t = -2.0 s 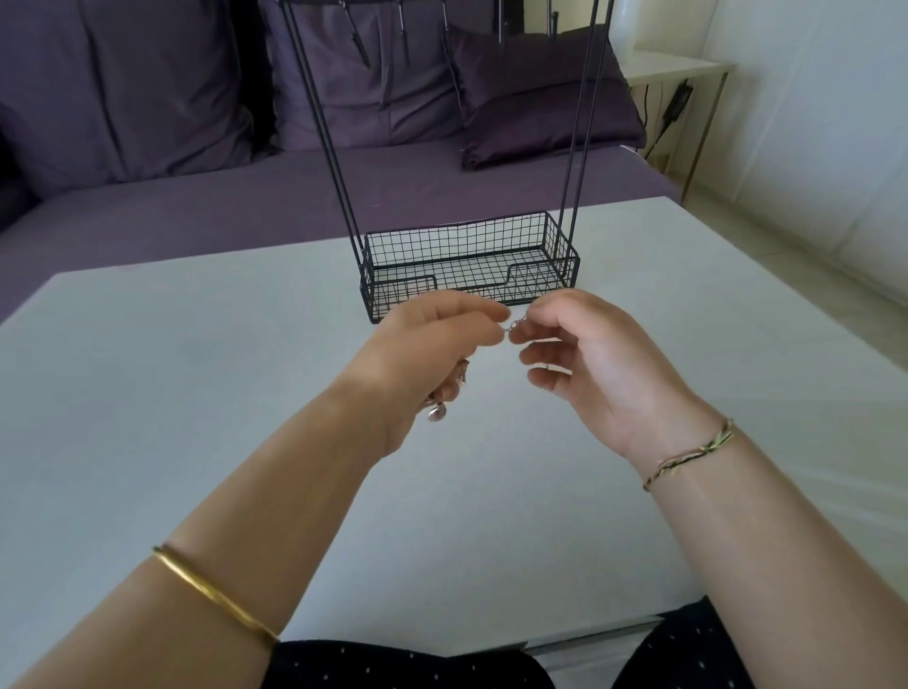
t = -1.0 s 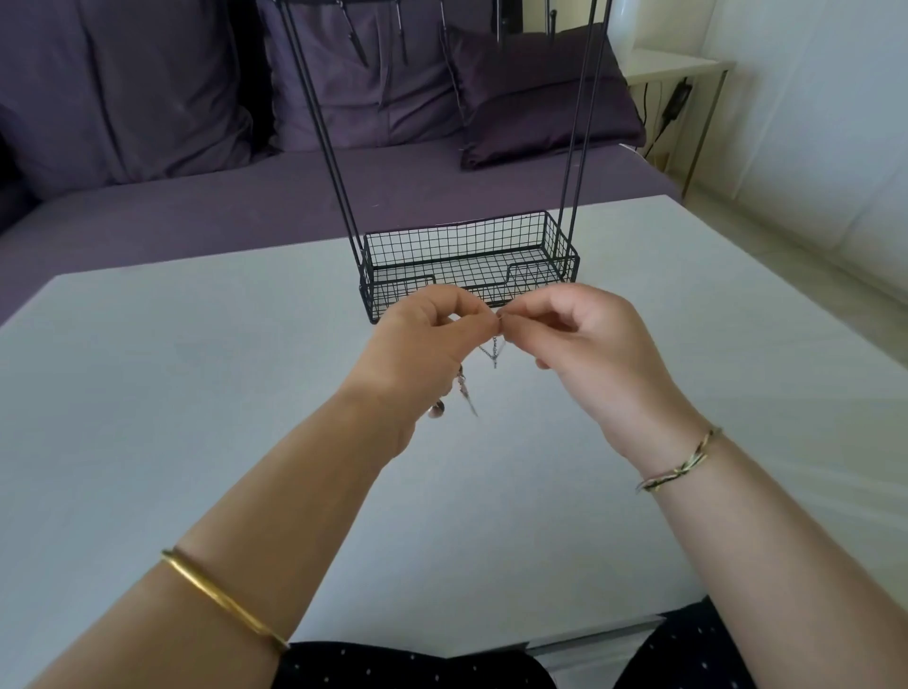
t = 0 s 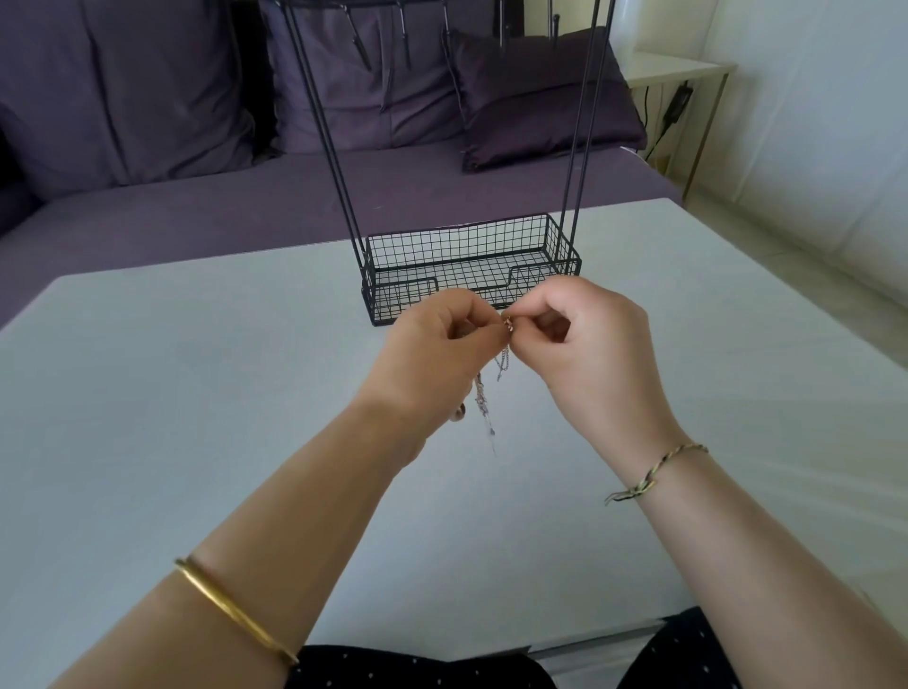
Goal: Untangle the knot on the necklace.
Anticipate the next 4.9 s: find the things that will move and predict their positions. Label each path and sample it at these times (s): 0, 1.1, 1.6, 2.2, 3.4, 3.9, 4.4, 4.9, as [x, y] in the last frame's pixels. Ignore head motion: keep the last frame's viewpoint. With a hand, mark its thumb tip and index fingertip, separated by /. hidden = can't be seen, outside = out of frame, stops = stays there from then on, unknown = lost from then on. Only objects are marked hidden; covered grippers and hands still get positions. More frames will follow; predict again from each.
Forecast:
tangled chain necklace with pendants: [497, 355] [484, 351] [479, 352] [485, 343] [435, 351] [465, 350] [462, 359] [486, 350]
left hand: [502, 328]/[499, 344] [484, 325]/[493, 335] [480, 323]/[487, 338] [483, 321]/[487, 328] [435, 324]/[446, 328] [452, 312]/[459, 326] [457, 308]/[461, 330] [468, 347]/[467, 360]
right hand: [517, 324]/[503, 323] [509, 319]/[499, 330] [507, 314]/[506, 327] [505, 305]/[496, 315] [567, 297]/[564, 300] [554, 306]/[553, 300] [451, 354]/[465, 355] [502, 336]/[495, 346]

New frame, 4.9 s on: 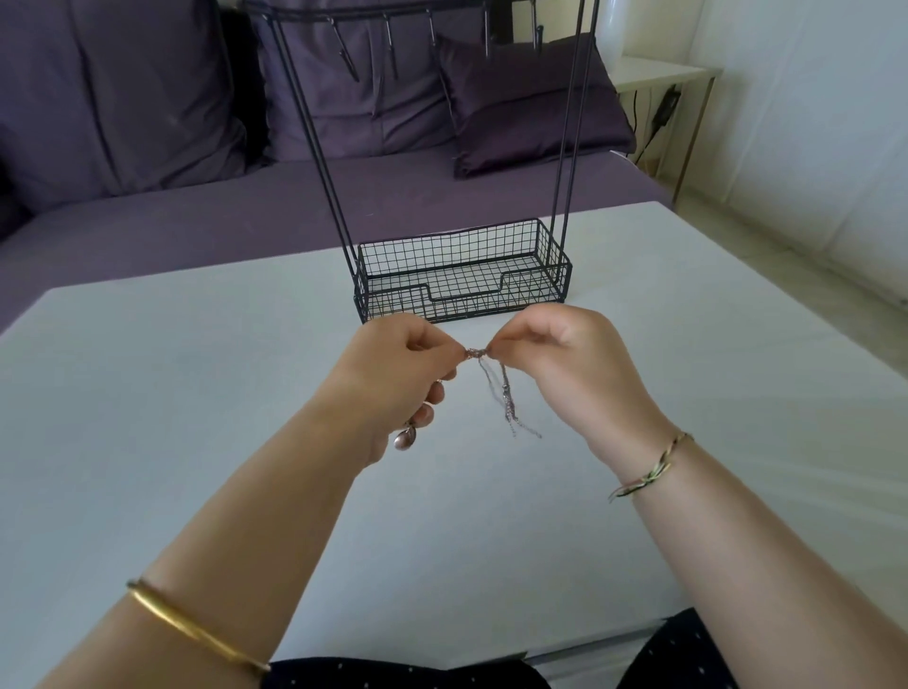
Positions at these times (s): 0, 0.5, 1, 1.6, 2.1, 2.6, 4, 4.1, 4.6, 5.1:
tangled chain necklace with pendants: [477, 357] [480, 359] [476, 369] [481, 376] [486, 376] [480, 369] [478, 372] [477, 374] [489, 370] [486, 370]
left hand: [459, 354]/[458, 367] [451, 354]/[477, 352] [461, 351]/[475, 366] [474, 357]/[477, 356] [478, 358]/[481, 358] [472, 355]/[473, 358] [458, 347]/[462, 347] [452, 345]/[462, 343] [463, 355]/[481, 364] [471, 347]/[466, 349]
right hand: [493, 343]/[486, 352] [500, 352]/[491, 358] [476, 357]/[482, 362] [488, 355]/[483, 363] [492, 359]/[491, 372] [499, 355]/[503, 373] [492, 371]/[492, 377] [488, 377]/[488, 381] [508, 355]/[499, 361] [490, 356]/[492, 361]

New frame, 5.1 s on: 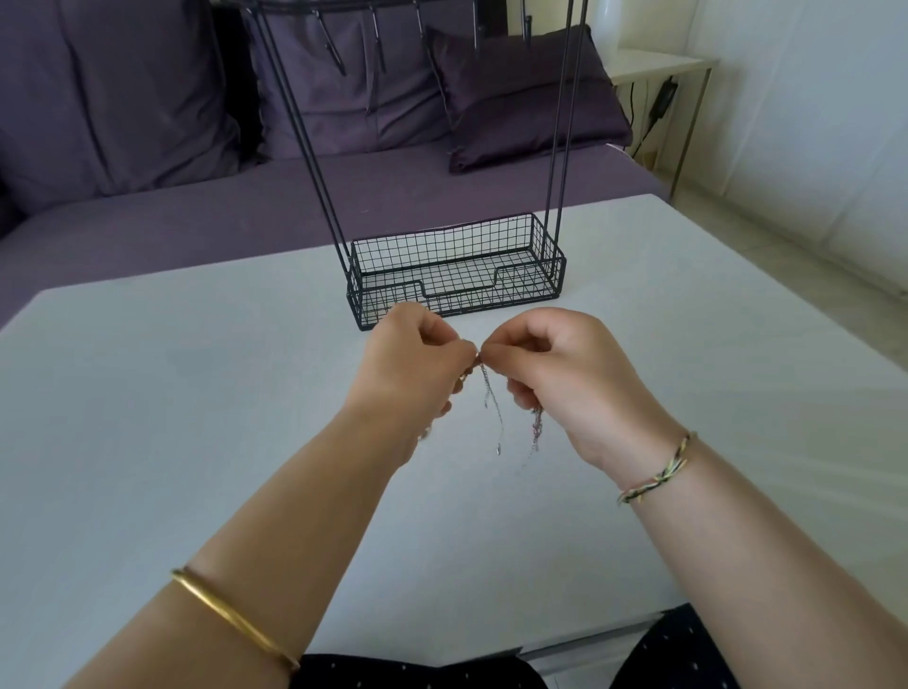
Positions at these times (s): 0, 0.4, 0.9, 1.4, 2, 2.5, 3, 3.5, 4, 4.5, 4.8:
tangled chain necklace with pendants: [478, 367] [468, 367] [465, 367] [456, 381] [477, 364] [462, 367] [445, 349] [459, 357] [470, 357] [467, 364] [465, 368]
left hand: [463, 343]/[458, 345] [438, 333]/[434, 334] [442, 350]/[470, 336] [430, 289]/[453, 336] [451, 366]/[454, 346] [423, 378]/[437, 387] [389, 356]/[415, 350] [430, 337]/[436, 349] [443, 352]/[458, 361] [452, 343]/[465, 355] [458, 349]/[467, 363]
right hand: [482, 352]/[483, 357] [488, 361]/[482, 370] [480, 347]/[484, 366] [484, 378]/[500, 374] [565, 314]/[543, 303] [582, 310]/[577, 295] [554, 329]/[537, 320] [565, 342]/[534, 331] [551, 325]/[543, 299] [504, 342]/[489, 347] [476, 361]/[474, 366]

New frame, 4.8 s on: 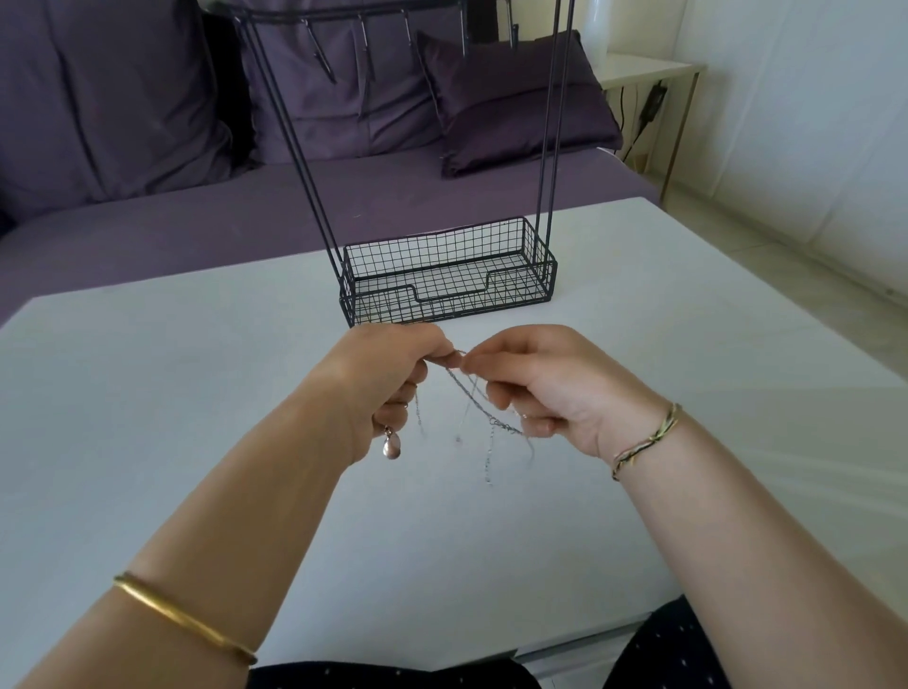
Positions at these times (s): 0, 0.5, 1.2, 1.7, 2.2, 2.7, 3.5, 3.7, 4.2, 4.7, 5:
tangled chain necklace with pendants: [457, 372] [436, 378] [446, 368] [450, 361] [450, 376] [453, 374] [465, 382] [468, 376] [475, 382] [457, 382] [455, 349]
left hand: [450, 353]/[458, 367] [439, 352]/[460, 372] [448, 334]/[477, 336] [436, 346]/[475, 344] [454, 350]/[448, 353] [453, 347]/[440, 352] [454, 355]/[462, 375] [459, 348]/[470, 380] [483, 366]/[476, 395] [450, 373]/[449, 382] [448, 354]/[447, 355]
right hand: [467, 365]/[466, 370] [488, 325]/[482, 338] [456, 366]/[447, 336] [503, 321]/[490, 330] [503, 339]/[492, 340] [473, 332]/[468, 338] [470, 334]/[465, 351] [479, 330]/[472, 339] [487, 319]/[481, 334] [495, 329]/[496, 306] [495, 328]/[496, 303]

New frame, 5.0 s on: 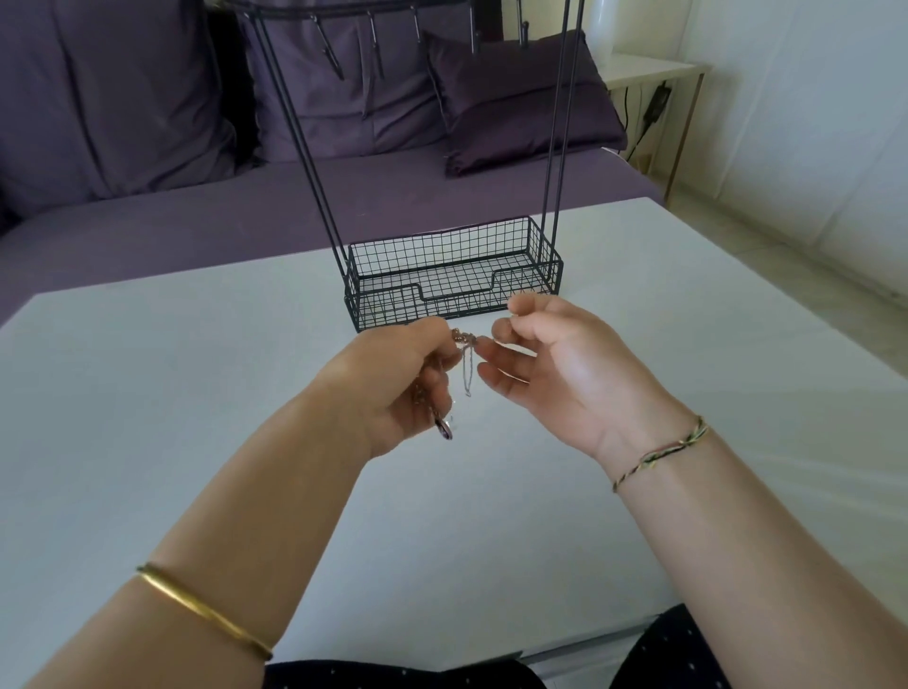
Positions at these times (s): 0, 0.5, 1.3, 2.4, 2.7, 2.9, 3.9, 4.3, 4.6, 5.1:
tangled chain necklace with pendants: [463, 348] [473, 370] [457, 373] [449, 372] [461, 367] [459, 366] [458, 348] [460, 352] [472, 347] [468, 357]
left hand: [455, 353]/[455, 354] [460, 373]/[464, 380] [429, 375]/[443, 381] [453, 353]/[452, 364] [467, 399]/[463, 412] [453, 400]/[462, 420] [442, 328]/[465, 324] [446, 331]/[465, 321] [447, 355]/[467, 346] [452, 333]/[468, 331]
right hand: [502, 327]/[504, 302] [516, 321]/[514, 298] [560, 270]/[533, 303] [453, 359]/[459, 359] [488, 322]/[481, 331] [497, 314]/[488, 321] [489, 339]/[478, 343] [470, 331]/[473, 331] [477, 332]/[480, 329] [482, 327]/[475, 346]

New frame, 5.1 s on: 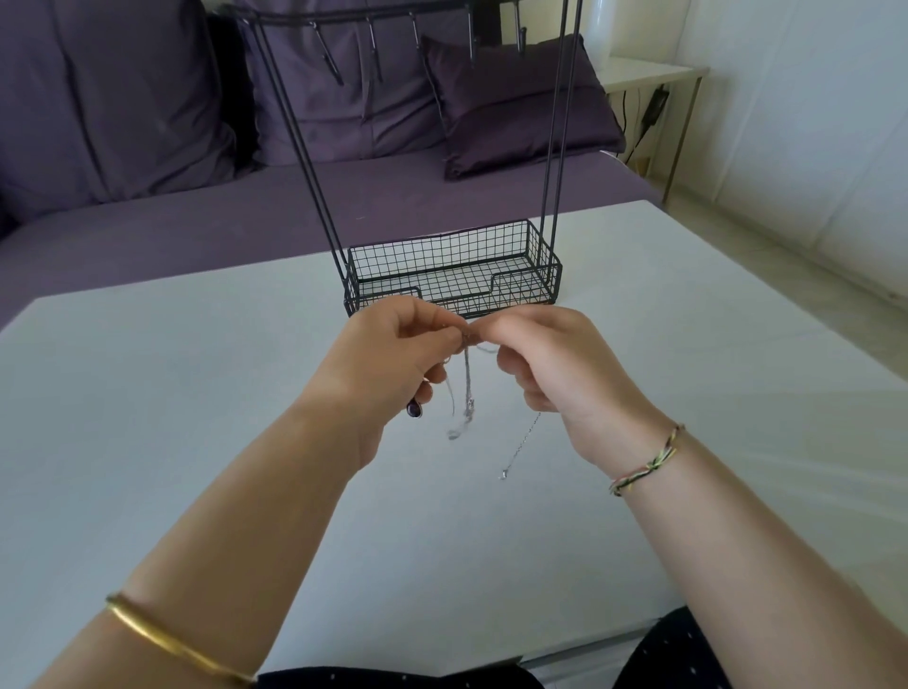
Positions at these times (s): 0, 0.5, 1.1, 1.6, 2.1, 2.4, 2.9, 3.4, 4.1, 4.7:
tangled chain necklace with pendants: [467, 361] [471, 359] [462, 360] [473, 346] [473, 356] [468, 359] [469, 362] [474, 367] [480, 364] [481, 374]
left hand: [451, 337]/[467, 335] [454, 328]/[463, 327] [452, 320]/[463, 317] [448, 320]/[456, 320] [454, 327]/[461, 326] [452, 332]/[472, 320] [456, 329]/[476, 327] [461, 342]/[482, 327] [462, 322]/[460, 327] [458, 336]/[478, 322]
right hand: [481, 331]/[474, 350] [483, 343]/[482, 342] [466, 348]/[457, 350] [488, 329]/[486, 334] [498, 321]/[494, 329] [477, 334]/[475, 320] [482, 336]/[475, 332] [487, 335]/[481, 343] [498, 330]/[490, 338] [507, 316]/[499, 328]

